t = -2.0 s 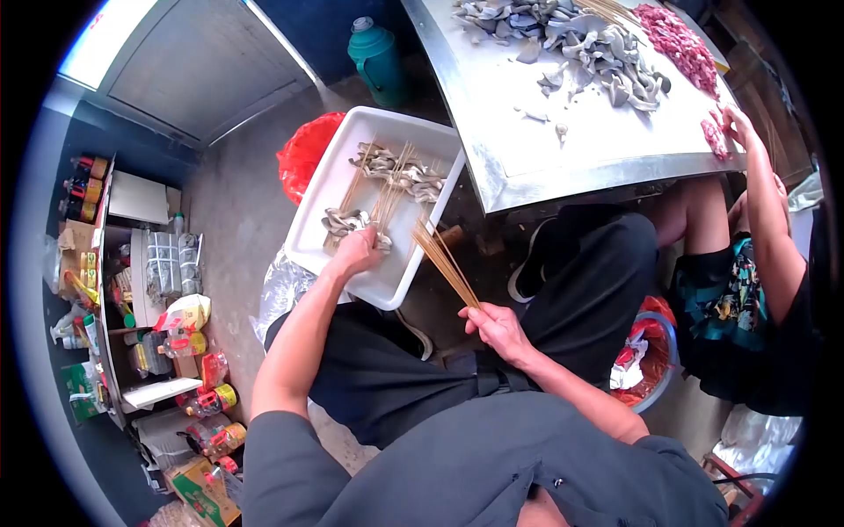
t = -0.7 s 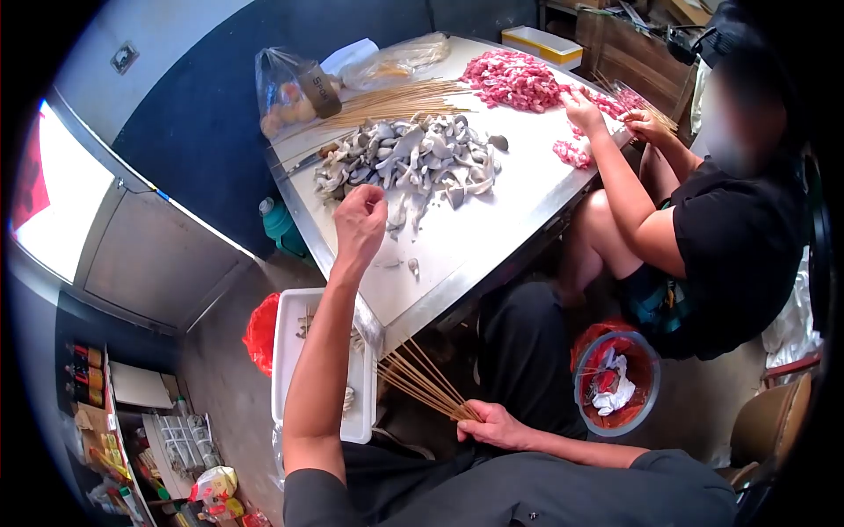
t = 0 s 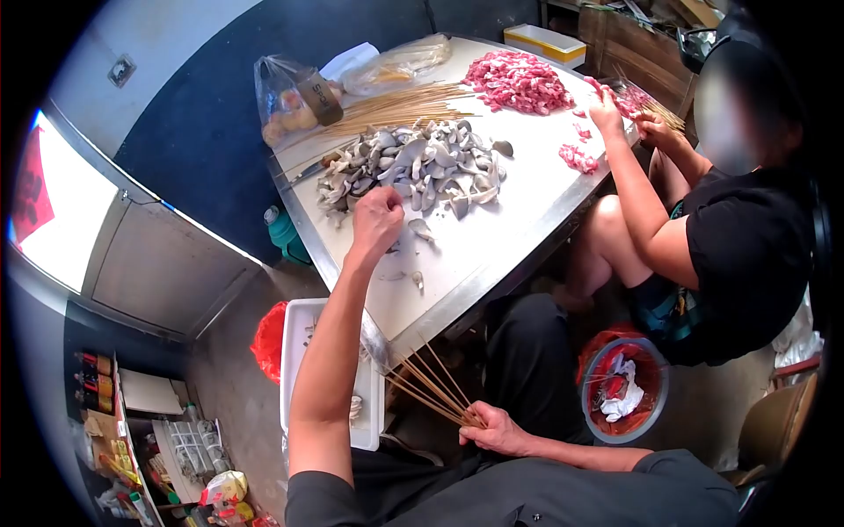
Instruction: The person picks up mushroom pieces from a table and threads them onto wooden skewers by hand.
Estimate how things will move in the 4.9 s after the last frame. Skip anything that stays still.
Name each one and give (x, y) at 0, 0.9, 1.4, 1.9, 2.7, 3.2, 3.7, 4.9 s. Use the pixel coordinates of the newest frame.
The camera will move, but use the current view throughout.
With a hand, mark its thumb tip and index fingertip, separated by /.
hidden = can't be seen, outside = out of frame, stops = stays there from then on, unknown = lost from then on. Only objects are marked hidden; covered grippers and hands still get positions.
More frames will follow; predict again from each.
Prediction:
bundle of wooden skewers: (435, 393) (436, 391) (436, 393) (438, 393) (431, 397) (461, 362) (460, 361) (494, 333)
wooden skewer with mushroom pieces: hidden hidden hidden hidden hidden (432, 382) (422, 372) (445, 331)
oyster mushroom piece: hidden hidden hidden hidden (403, 198) (379, 301) (374, 327) (436, 329)
left hand: (396, 207)/(399, 203) (422, 202)/(426, 194) (403, 249)/(403, 240) (450, 183)/(461, 168) (400, 206)/(404, 195) (359, 298)/(365, 295) (354, 328)/(360, 326) (413, 247)/(413, 236)
right hand: (462, 430)/(465, 422) (459, 430)/(460, 428) (460, 433)/(460, 429) (459, 436)/(459, 432) (458, 437)/(459, 437) (463, 411)/(462, 409) (457, 409)/(457, 405) (478, 380)/(477, 381)

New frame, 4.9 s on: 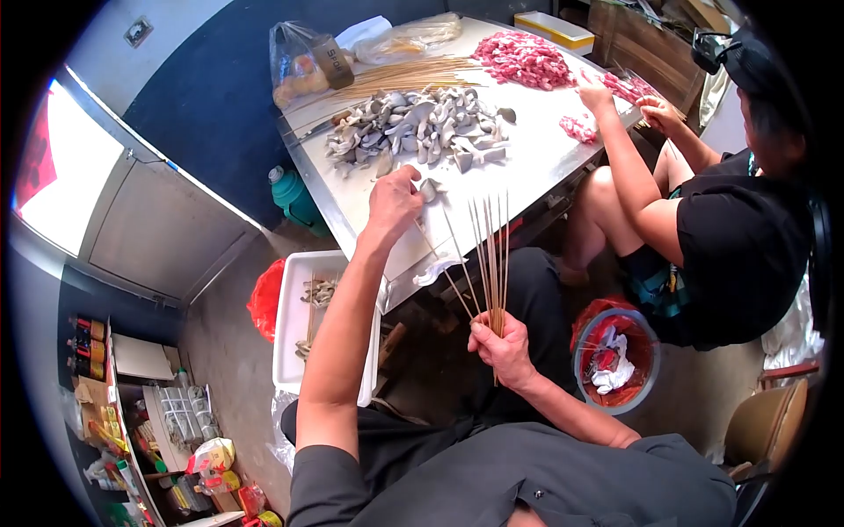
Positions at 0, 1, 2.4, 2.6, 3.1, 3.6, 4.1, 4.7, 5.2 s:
bundle of wooden skewers: (493, 277) (476, 285) (494, 275) (490, 281) (483, 284) (483, 282) (483, 280) (487, 275) (481, 282)
wooden skewer with mushroom pieces: (446, 273) (433, 288) (449, 274) (445, 279) (440, 285) (442, 284) (445, 284) (441, 276) (438, 283)
oyster mushroom piece: (437, 270) (424, 283) (444, 275) (440, 282) (436, 286) (438, 285) (440, 285) (440, 282) (434, 287)
oyster mushroom piece: (427, 190) (391, 234) (437, 263) (432, 270) (430, 276) (432, 276) (434, 277) (434, 272) (430, 278)
oyster mushroom piece: hidden hidden (415, 206) (406, 223) (405, 234) (403, 235) (430, 270) (430, 266) (425, 273)
oyster mushroom piece: hidden hidden hidden hidden (398, 184) (398, 184) (398, 184) (404, 179) (403, 226)
left hand: (418, 195)/(418, 185) (393, 237)/(383, 228) (414, 207)/(415, 203) (414, 226)/(408, 213) (406, 233)/(401, 225) (403, 235)/(400, 226) (413, 250)/(428, 251) (403, 181)/(399, 177) (393, 225)/(393, 219)

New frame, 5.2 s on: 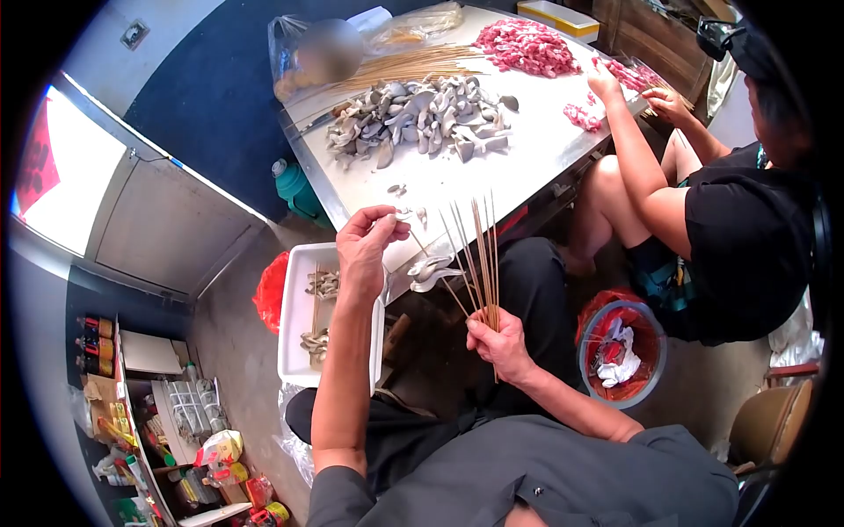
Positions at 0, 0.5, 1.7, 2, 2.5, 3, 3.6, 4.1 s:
bundle of wooden skewers: (483, 274) hidden (502, 268) (499, 270) (493, 268) (491, 274) (488, 270) (482, 273)
wooden skewer with mushroom pieces: (439, 275) hidden (454, 265) (451, 268) (447, 264) (446, 272) (441, 267) (434, 271)
oyster mushroom piece: (435, 279) hidden (451, 270) (448, 273) (444, 269) (443, 275) (442, 272) (436, 277)
oyster mushroom piece: (402, 217) (406, 225) (444, 246) (441, 249) hidden hidden hidden hidden
oyster mushroom piece: hidden hidden hidden hidden (413, 189) (415, 219) (428, 248) (421, 255)
left hand: (392, 217)/(392, 211) (397, 226)/(394, 223) (451, 148)/(465, 139) (452, 152)/(458, 146) (405, 185)/(412, 177) (408, 210)/(410, 209) (386, 158)/(379, 159) (387, 154)/(379, 152)

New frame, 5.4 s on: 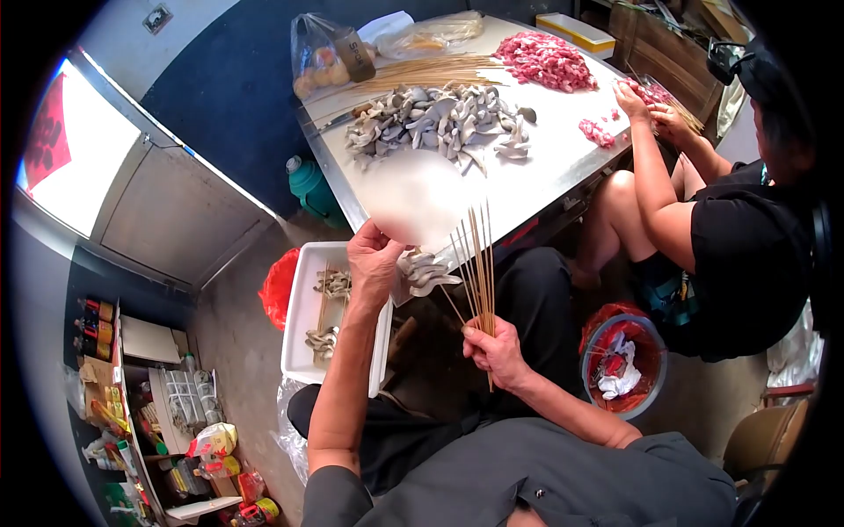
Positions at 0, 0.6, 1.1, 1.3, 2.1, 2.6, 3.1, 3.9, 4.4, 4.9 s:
wooden skewer with mushroom pieces: (435, 279) (436, 282) (450, 281) (452, 280) (447, 272) (444, 272) (451, 281) stops
oyster mushroom piece: (434, 285) (435, 286) (447, 290) (449, 289) (449, 281) (448, 280) (453, 288) stops
oyster mushroom piece: hidden (414, 243) (445, 258) (451, 252) (435, 249) (433, 249) hidden hidden hidden hidden
handful of mushroom pieces: hidden hidden hidden (373, 135) (377, 128) (410, 151) (429, 184) stops
oyster mushroom piece: hidden hidden hidden hidden hidden hidden hidden (405, 207) (385, 209) hidden
left hand: (405, 232)/(404, 230) (407, 248)/(407, 244) (445, 264)/(439, 260) (446, 261)/(441, 259) (379, 137)/(364, 113) (411, 174)/(402, 157) (399, 180)/(398, 161) (397, 210)/(401, 199) (381, 201)/(385, 195) (396, 201)/(394, 193)

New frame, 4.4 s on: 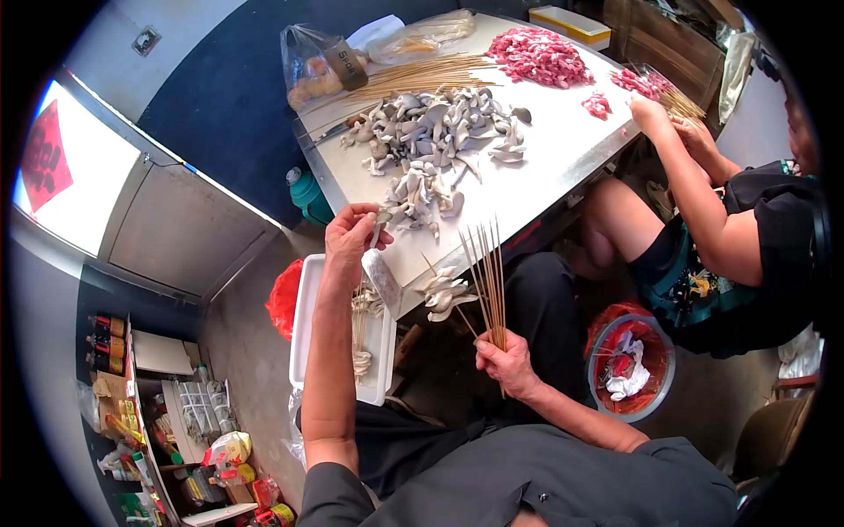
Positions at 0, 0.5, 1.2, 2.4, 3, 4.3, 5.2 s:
oyster mushroom piece: hidden (395, 209) (373, 210) (415, 257) (430, 265) hidden hidden
oyster mushroom piece: hidden hidden hidden hidden hidden (389, 201) (405, 256)
left hand: (373, 216)/(378, 209) (390, 214)/(387, 206) (375, 214)/(371, 203) (405, 257)/(404, 258) (392, 198)/(390, 192) (382, 203)/(377, 198) (394, 250)/(393, 251)

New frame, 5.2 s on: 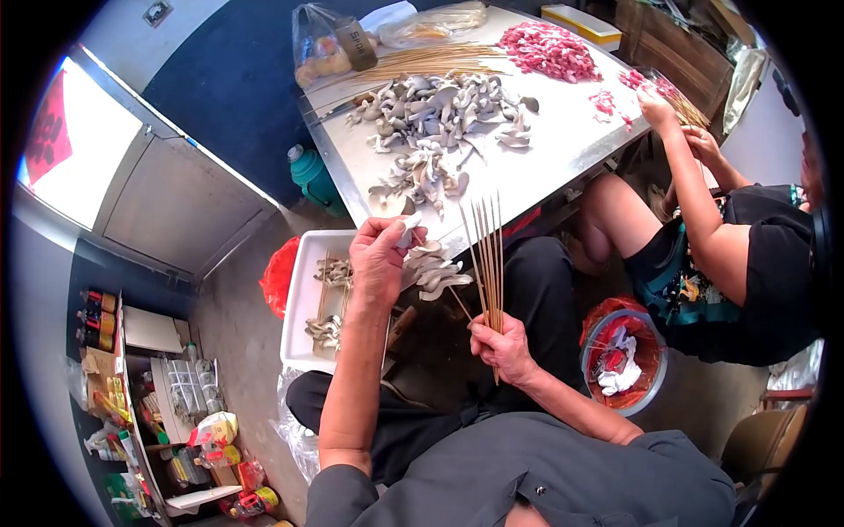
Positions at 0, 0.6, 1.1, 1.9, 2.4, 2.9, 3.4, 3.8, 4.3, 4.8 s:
bundle of wooden skewers: hidden (479, 286) (441, 294) (392, 337) (410, 352) (397, 369) (397, 368) (403, 362) (408, 353) (414, 354)
wooden skewer with mushroom pieces: hidden (448, 308) (424, 332) (352, 356) (337, 371) (341, 370) (341, 368) (344, 366) (347, 365) (375, 368)
oyster mushroom piece: hidden (451, 322) (429, 346) hidden hidden hidden hidden hidden hidden hidden
oyster mushroom piece: (409, 229) (436, 275) (406, 305) hidden hidden hidden hidden hidden hidden hidden
left hand: (398, 223)/(397, 224) (428, 275)/(421, 277) (404, 311)/(395, 311) (328, 347)/(331, 333) (300, 364)/(293, 355) (318, 362)/(312, 350) (320, 360)/(313, 348) (321, 359)/(316, 347) (326, 359)/(319, 346) (351, 359)/(345, 344)

